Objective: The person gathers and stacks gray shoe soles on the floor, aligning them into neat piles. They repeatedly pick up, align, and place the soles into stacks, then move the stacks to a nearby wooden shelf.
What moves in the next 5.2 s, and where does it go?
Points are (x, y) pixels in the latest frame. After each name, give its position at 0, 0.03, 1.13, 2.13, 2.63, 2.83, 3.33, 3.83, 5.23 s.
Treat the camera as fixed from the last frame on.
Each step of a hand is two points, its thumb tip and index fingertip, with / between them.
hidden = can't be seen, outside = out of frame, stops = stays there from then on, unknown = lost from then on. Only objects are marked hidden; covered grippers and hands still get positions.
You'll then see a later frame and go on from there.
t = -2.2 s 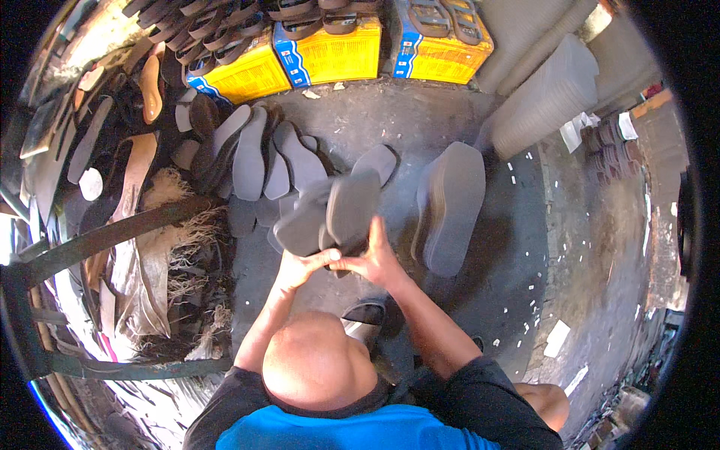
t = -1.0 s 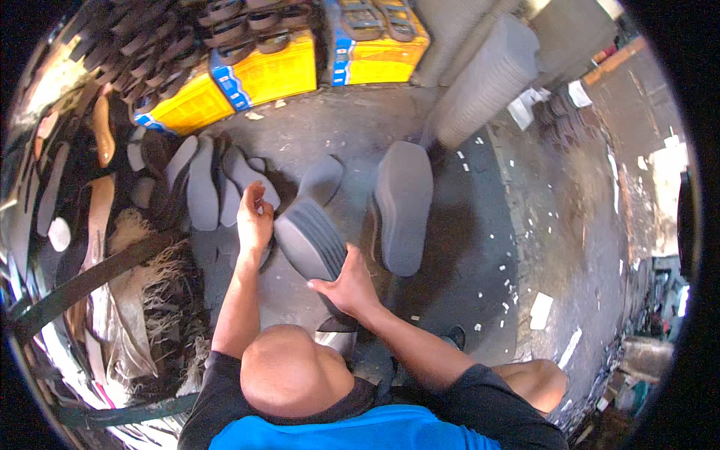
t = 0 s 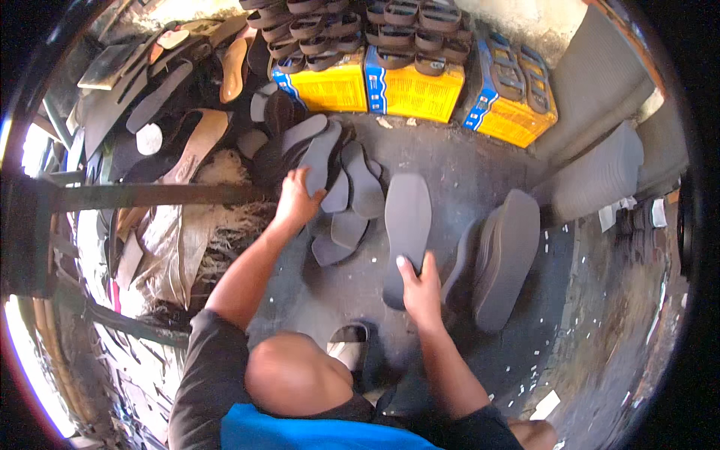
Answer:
small bundle of gray soles: (407, 234) (408, 238) (390, 246) (368, 261) (351, 306) (359, 298) (375, 281) (395, 296) hidden
small bundle of gray soles: (306, 152) (308, 148) (320, 141) (351, 256) hidden hidden hidden hidden hidden
left hand: (334, 196)/(315, 170) (328, 183)/(304, 155) (323, 163)/(301, 136) (365, 276)/(358, 208) (366, 311)/(382, 275) (348, 311)/(354, 272) (354, 300)/(378, 246) (375, 312)/(413, 270) (337, 176)/(310, 152)
right hand: (400, 258)/(410, 255) (403, 261)/(412, 259) (398, 271)/(411, 270) (365, 293)/(379, 287) (374, 321)/(379, 288) (372, 322)/(385, 285) (378, 315)/(407, 283) (383, 314)/(420, 290) (399, 278)/(431, 249)

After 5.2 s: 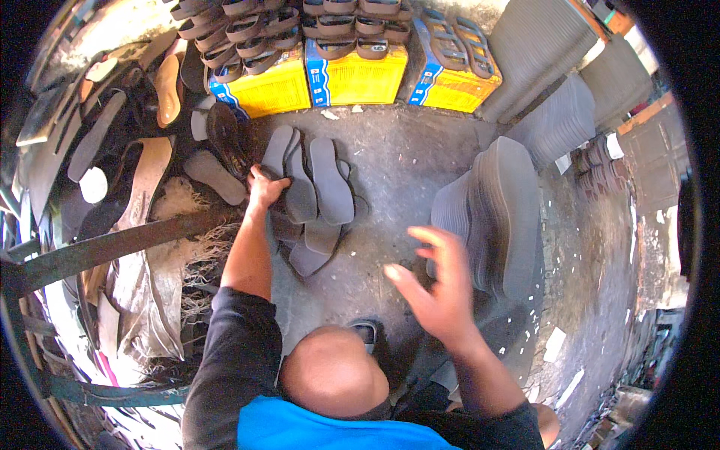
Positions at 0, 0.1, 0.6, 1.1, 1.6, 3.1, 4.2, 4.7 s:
small bundle of gray soles: (306, 183) (313, 187) (342, 203) (332, 207) (354, 221) (333, 256) (341, 221) (350, 244)
left hand: (293, 183)/(260, 165) (298, 197)/(269, 172) (327, 214)/(297, 202) (327, 216)/(320, 216) (357, 243)/(322, 231) (338, 262)/(326, 243) (342, 253)/(311, 228) (346, 270)/(327, 235)
right hand: (398, 270)/(421, 234) (366, 242)/(384, 221) (372, 207)/(387, 200) (333, 231)/(354, 231) (353, 262)/(370, 242) (340, 261)/(345, 246) (354, 247)/(363, 231) (357, 265)/(371, 234)

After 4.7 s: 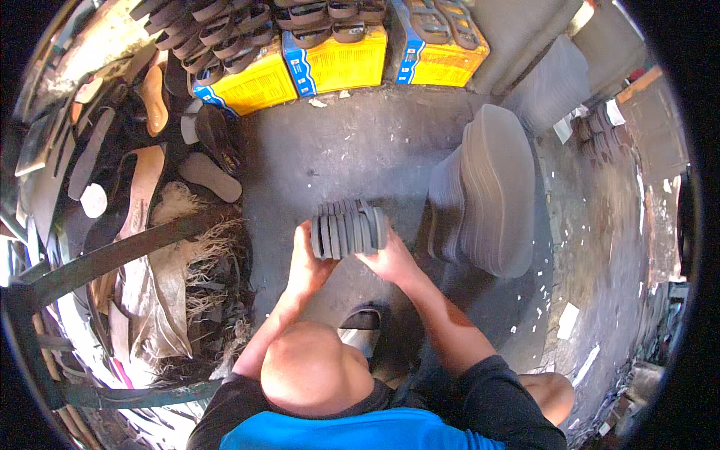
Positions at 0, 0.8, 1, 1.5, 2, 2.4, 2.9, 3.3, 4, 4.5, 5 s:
small bundle of gray soles: (348, 229) (292, 179) (299, 151) (542, 181) hidden hidden hidden hidden hidden hidden hidden
tall stack of gray soles: (486, 193) (486, 193) (486, 193) (486, 193) (468, 183) (389, 189) (376, 219) (364, 164) (365, 183) (363, 213) (365, 208)
left hand: (345, 256)/(322, 223) (254, 211)/(292, 204) (256, 178)/(285, 149) (567, 167)/(521, 149) (528, 182)/(528, 128) (332, 172)/(325, 130) (301, 234)/(276, 231) (281, 226)/(238, 204) (292, 231)/(258, 211) (300, 241)/(268, 234) (336, 245)/(293, 219)
right hand: (355, 250)/(366, 218) (346, 176)/(339, 172) (343, 124)/(414, 90) (573, 119)/(541, 89) (469, 193)/(452, 199) (452, 190)/(448, 199) (445, 202)/(450, 203) (450, 183)/(454, 156) (445, 194)/(444, 175) (431, 198)/(443, 189) (419, 210)/(448, 173)

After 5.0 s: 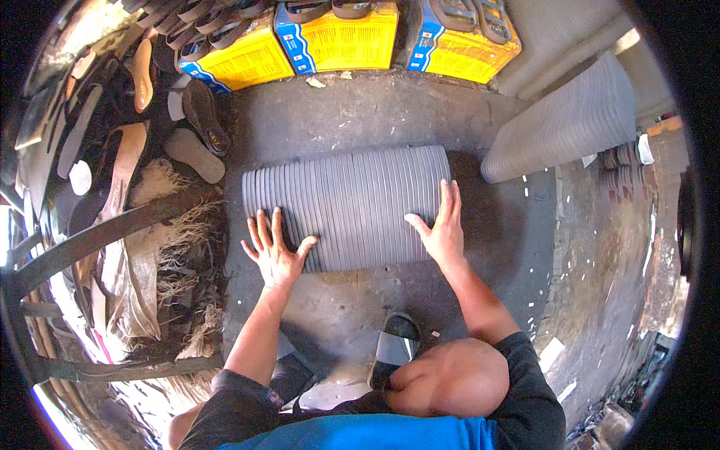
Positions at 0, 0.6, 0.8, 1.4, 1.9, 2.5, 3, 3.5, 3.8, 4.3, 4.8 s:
tall stack of gray soles: (349, 208) (348, 178) (350, 182) (351, 177) (349, 196) (426, 214) (514, 257) (571, 183) (583, 152) (527, 127) (523, 199)
tall stack of gray soles: (565, 121) (565, 121) (565, 121) (565, 121) (565, 121) (565, 121) (565, 121) (565, 121) (565, 121) (565, 121) (497, 121)
left hand: (315, 241)/(271, 210) (263, 222)/(234, 197) (266, 230)/(233, 196) (260, 222)/(234, 197) (265, 218)/(250, 207) (463, 268)/(475, 193) (579, 348)/(606, 309) (635, 248)/(642, 207) (642, 191)/(644, 159) (642, 123)/(632, 99) unknown
right hand: (410, 218)/(450, 182) (444, 201)/(454, 187) (440, 215)/(450, 190) (444, 207)/(455, 193) (423, 202)/(439, 197) (468, 258)/(460, 252) (421, 288)/(457, 273) (458, 231)/(493, 229) (477, 200)/(511, 198) (479, 203)/(505, 193) (524, 183)/(516, 184)

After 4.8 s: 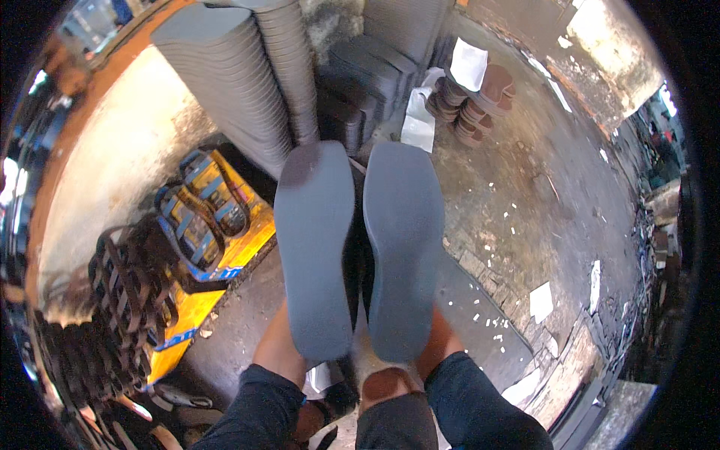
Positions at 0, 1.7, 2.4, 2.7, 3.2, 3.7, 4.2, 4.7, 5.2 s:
tall stack of gray soles: (402, 247) (465, 121) (448, 107) (440, 81) (430, 73) (441, 65) (441, 58) (399, 41) outside
tall stack of gray soles: (317, 247) (345, 190) (369, 204) (376, 174) (362, 163) (384, 146) (388, 140) (352, 105) (311, 26)
right hand: (388, 245)/(386, 242) (479, 176)/(475, 191) (449, 133)/(448, 150) (448, 129)/(446, 146) (447, 125)/(444, 142) (444, 119)/(441, 136) (437, 113)/(432, 130) (423, 94)/(412, 108) (391, 36)/(367, 36)

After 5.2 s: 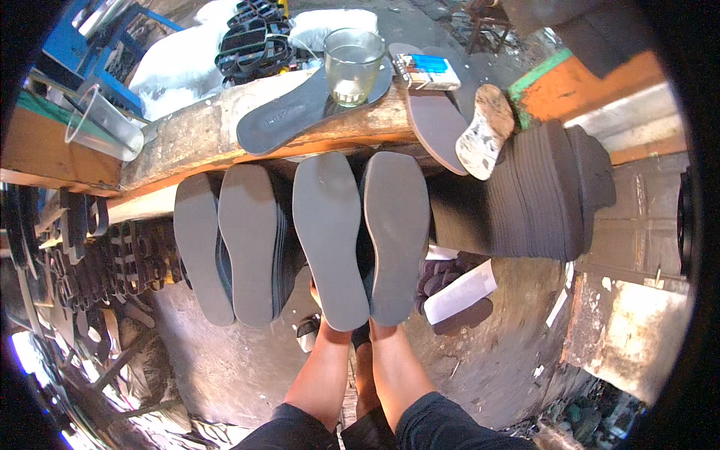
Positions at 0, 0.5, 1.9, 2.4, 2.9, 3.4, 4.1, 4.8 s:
tall stack of gray soles: (396, 236) (391, 230) (402, 223) (402, 223) (402, 223) (402, 223) (402, 223) (394, 219)
tall stack of gray soles: (331, 238) (326, 226) (321, 221) (330, 217) stops
bunch of sole templates, stained white and brown: (467, 130) (467, 130) (465, 113) (474, 119) (504, 85) (466, 42) (207, 111) (184, 130)
white cigarette pack with blue lighter: (428, 71) (428, 71) (428, 71) (433, 75) (423, 84) (416, 85) (414, 92) (414, 92)
right hand: (403, 262)/(388, 245) (416, 274)/(387, 252) (464, 134)/(454, 135) (473, 137)/(473, 139) (516, 110)/(527, 118) (494, 63)/(494, 67) (218, 141)/(255, 139) (387, 210)/(416, 206)

